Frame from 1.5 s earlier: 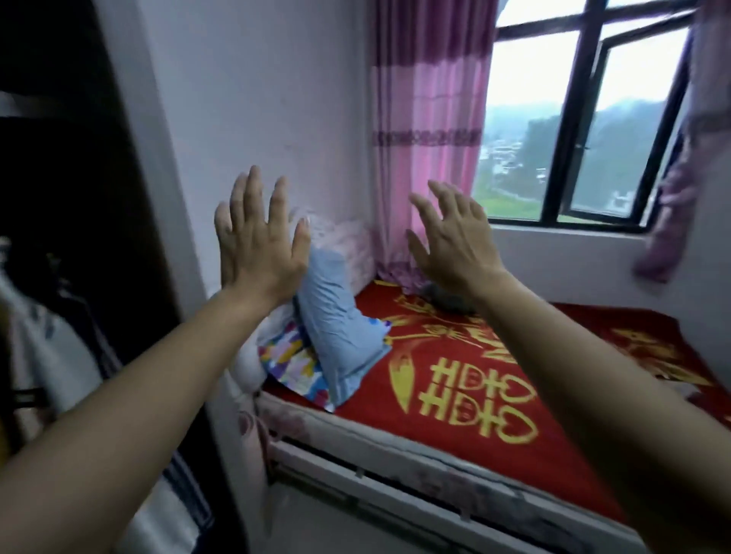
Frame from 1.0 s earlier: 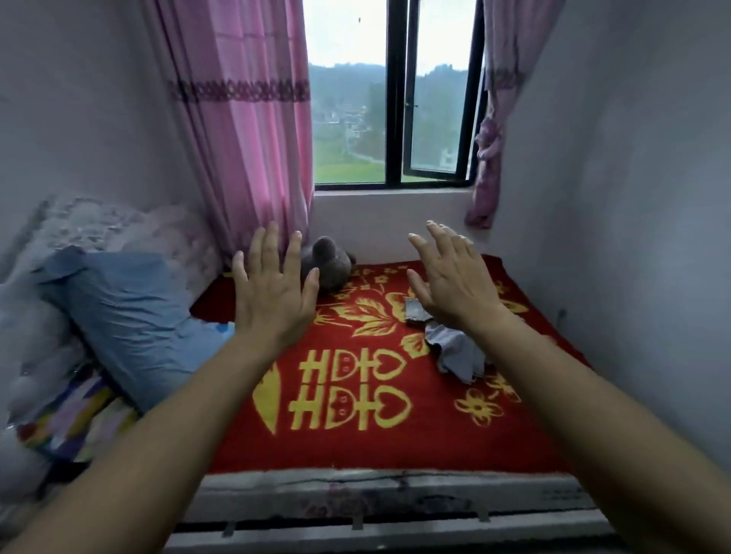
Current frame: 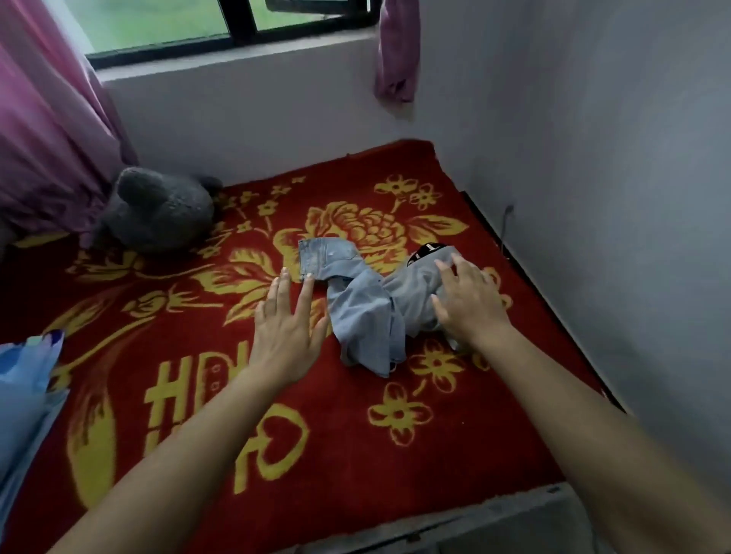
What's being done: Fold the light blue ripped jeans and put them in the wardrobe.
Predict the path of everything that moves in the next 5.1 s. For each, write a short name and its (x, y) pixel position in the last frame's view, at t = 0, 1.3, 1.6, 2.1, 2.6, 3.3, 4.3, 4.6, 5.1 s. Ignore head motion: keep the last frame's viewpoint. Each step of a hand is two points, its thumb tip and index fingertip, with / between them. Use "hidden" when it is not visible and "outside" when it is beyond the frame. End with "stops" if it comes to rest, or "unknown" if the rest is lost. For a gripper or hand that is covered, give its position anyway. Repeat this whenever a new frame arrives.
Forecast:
light blue ripped jeans: (359, 303) (331, 349) (338, 355) (313, 355) (312, 391) (305, 444) (304, 451) (267, 396) (194, 292)
left hand: (325, 316)/(305, 276) (283, 412)/(284, 406) (321, 365)/(311, 367) (220, 454)/(218, 449) (289, 378)/(278, 366) (254, 379)/(263, 393) (270, 396)/(277, 389) (197, 332)/(206, 319) outside
right hand: (431, 294)/(441, 259) (334, 436)/(324, 413) (332, 397)/(342, 409) (333, 369)/(340, 365) (328, 402)/(326, 401) (318, 428)/(309, 421) (340, 412)/(332, 403) (319, 347)/(321, 336) (315, 232)/(311, 223)

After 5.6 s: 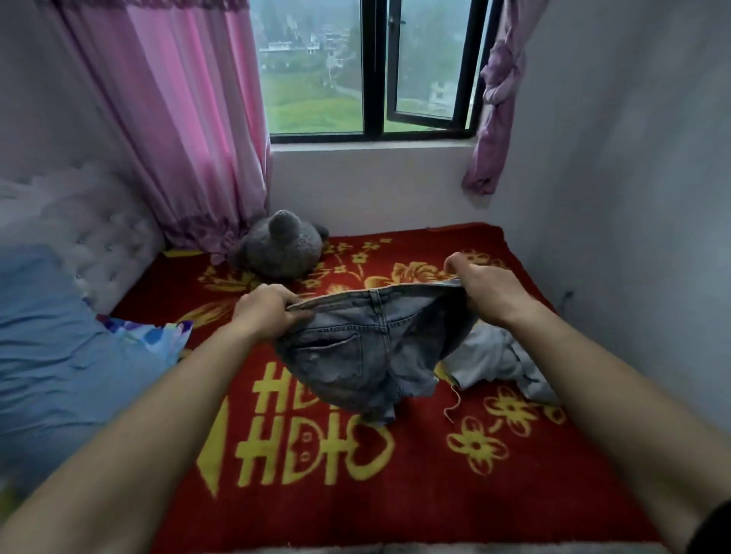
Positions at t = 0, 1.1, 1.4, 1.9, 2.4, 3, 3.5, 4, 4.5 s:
light blue ripped jeans: (368, 354) (346, 454) (346, 443) (359, 409) (364, 412) (364, 162) (360, 249) (356, 403) (357, 431)
left hand: (316, 313)/(307, 312) (291, 435)/(290, 409) (279, 404)/(278, 393) (273, 347)/(263, 359) (298, 355)/(293, 361) (289, 91)/(296, 82) (297, 240)/(301, 234) (288, 489)/(296, 484) (287, 553)/(296, 526)
right hand: (468, 291)/(453, 272) (405, 423)/(417, 387) (416, 406)/(434, 390) (447, 345)/(463, 350) (442, 347)/(430, 352) (456, 88)/(442, 72) (436, 226)/(427, 216) (425, 485)/(413, 471) (421, 551)/(418, 534)

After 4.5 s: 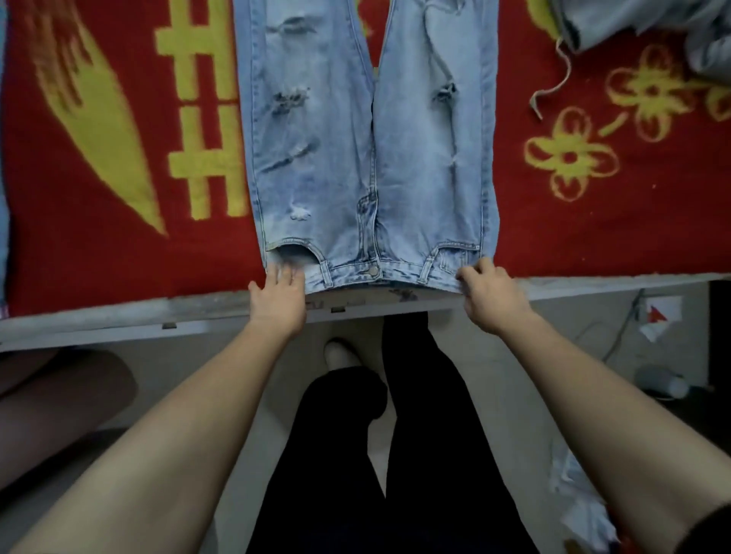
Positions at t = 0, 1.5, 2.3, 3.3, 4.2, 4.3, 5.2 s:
light blue ripped jeans: (372, 131) (367, 114) (367, 114) (337, 127) (334, 128) (337, 126) (318, 115)
left hand: (288, 299)/(294, 266) (396, 135)/(379, 104) (416, 142)/(392, 105) (311, 203)/(306, 200) (283, 265)/(278, 267) (285, 268)/(275, 273) (264, 86)/(260, 90)
right hand: (471, 295)/(466, 274) (467, 111)/(474, 84) (484, 106)/(510, 74) (342, 53)/(338, 37) (266, 136)/(280, 82) (270, 135)/(274, 84) outside

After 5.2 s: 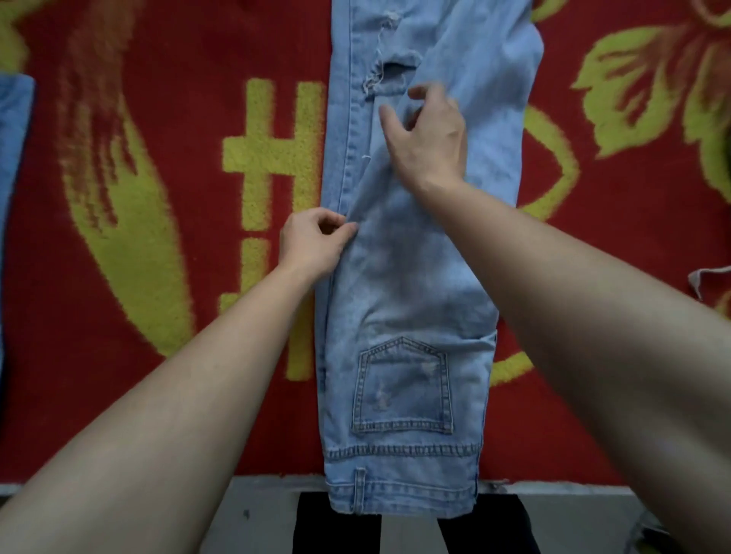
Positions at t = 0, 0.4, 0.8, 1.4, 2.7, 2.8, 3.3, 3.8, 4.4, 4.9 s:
light blue ripped jeans: (405, 240) (399, 225) (396, 244) (408, 268) (417, 255) (417, 258) (419, 363) (424, 331) (420, 297) (408, 285)
left hand: (356, 222)/(348, 224) (345, 221)/(343, 224) (331, 223)/(312, 228) (355, 388)/(325, 405) (362, 338)/(320, 342) (360, 331)/(339, 336) (356, 441)/(346, 454) (358, 342)/(342, 330) (441, 125)/(427, 154) (324, 91)/(323, 99)
right hand: (385, 104)/(413, 97) (401, 87)/(380, 82) (395, 151)/(394, 121) (446, 417)/(461, 442) (476, 331)/(499, 332) (475, 327)/(491, 334) (482, 442)/(500, 458) (511, 304)/(525, 278) (514, 103)/(535, 118) (427, 65)/(453, 68)

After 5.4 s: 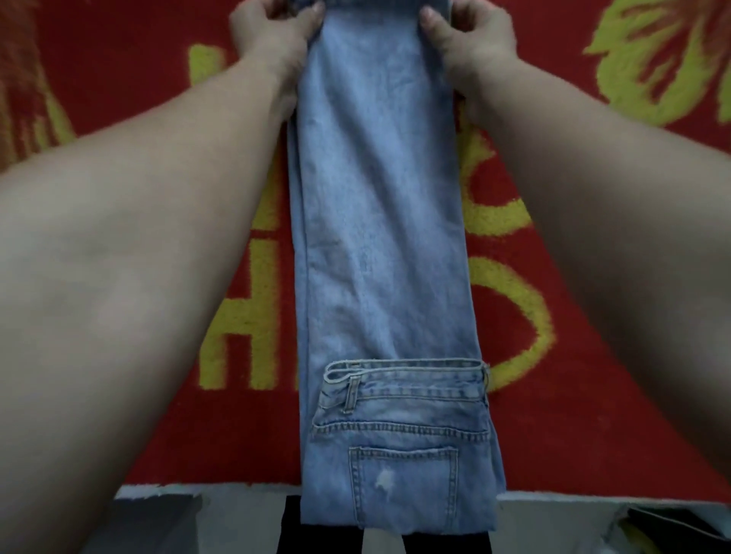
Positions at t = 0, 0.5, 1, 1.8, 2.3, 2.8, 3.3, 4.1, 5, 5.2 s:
light blue ripped jeans: (388, 280) (389, 306) (393, 353) (381, 214) (381, 267) (382, 287) (383, 282) (386, 337) stops
left hand: (322, 31)/(298, 25) (319, 330)/(311, 349) (353, 450)/(325, 440) (306, 255)/(281, 258) (313, 327)/(295, 334) (327, 347)/(298, 336) (342, 135)/(314, 144) (336, 352)/(319, 352) (344, 354)/(275, 306) (347, 357)/(331, 310)
right hand: (423, 16)/(425, 25) (463, 285)/(470, 300) (458, 459)/(472, 462) (467, 257)/(490, 217) (448, 323)/(476, 312) (438, 339)/(469, 333) (423, 134)/(438, 151) (441, 354)/(447, 352) (426, 350)/(517, 308) (426, 354)/(489, 302)

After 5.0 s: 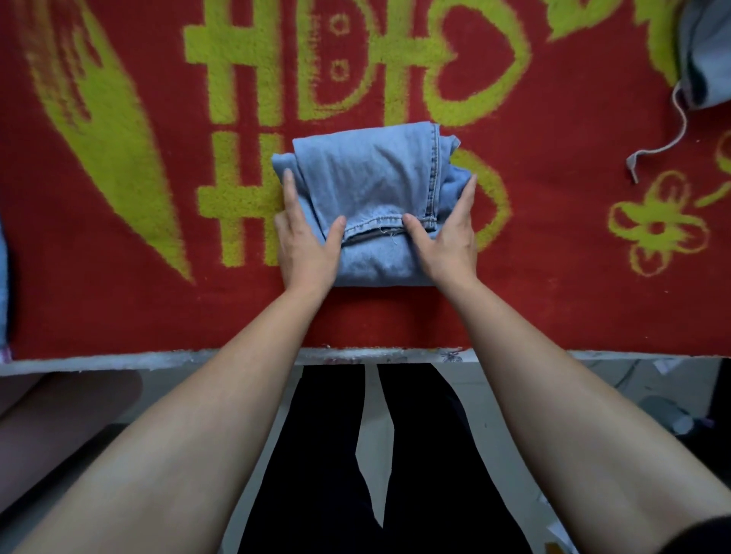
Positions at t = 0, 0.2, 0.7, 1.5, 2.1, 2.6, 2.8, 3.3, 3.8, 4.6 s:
left hand: (341, 216)/(285, 173) (343, 219)/(329, 180) (326, 225)/(299, 184) unknown
right hand: (406, 215)/(476, 177) (406, 217)/(453, 167) (415, 218)/(433, 159) unknown

